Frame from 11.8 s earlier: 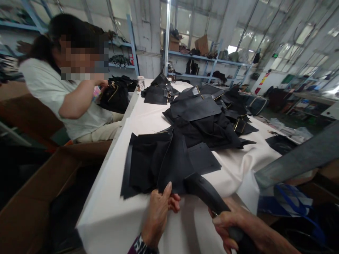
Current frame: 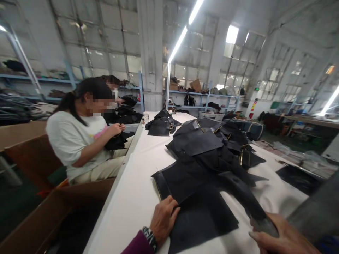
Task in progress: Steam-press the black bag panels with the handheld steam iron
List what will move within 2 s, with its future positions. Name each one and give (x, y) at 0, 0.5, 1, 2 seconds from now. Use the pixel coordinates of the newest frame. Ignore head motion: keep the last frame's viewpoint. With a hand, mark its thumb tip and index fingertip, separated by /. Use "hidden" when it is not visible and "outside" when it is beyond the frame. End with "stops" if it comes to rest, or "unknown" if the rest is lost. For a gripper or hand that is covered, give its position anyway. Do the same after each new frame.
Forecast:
black handheld steam iron with hose: (245, 199) (181, 176) (182, 180) (186, 172)
black bag panel with gold zipper: (193, 198) (179, 209) (182, 206) (184, 214)
left hand: (177, 207)/(178, 212) (156, 174)/(154, 174) (165, 176)/(165, 172) (166, 178)/(167, 176)
right hand: (252, 233)/(257, 235) (181, 184)/(181, 184) (181, 189)/(181, 189) (187, 181)/(185, 181)

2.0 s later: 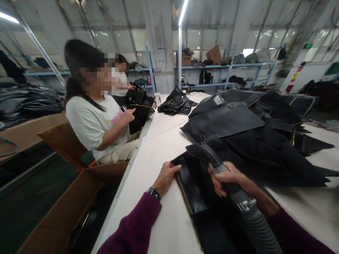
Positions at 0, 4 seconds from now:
black bag panel with gold zipper: (207, 205) outside
left hand: (183, 166)/(185, 163) outside

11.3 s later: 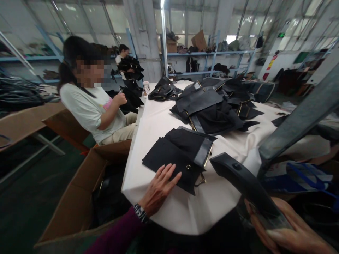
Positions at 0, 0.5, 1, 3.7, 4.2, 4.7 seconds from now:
black bag panel with gold zipper: (179, 157) (186, 153) (183, 167) (180, 138) (182, 142) (188, 142)
left hand: (171, 183)/(180, 174) (200, 145)/(200, 152) (201, 146)/(207, 148) (156, 108)/(148, 117) (161, 125)/(153, 131) (164, 132)/(158, 138)

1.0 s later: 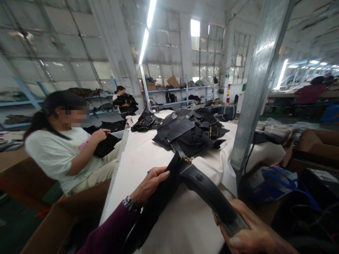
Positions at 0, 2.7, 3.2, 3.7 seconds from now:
black bag panel with gold zipper: (159, 198) (157, 168) (157, 172) (163, 171)
left hand: (172, 173)/(179, 173) (133, 145)/(125, 154) (137, 160)/(130, 167) (141, 166)/(134, 173)

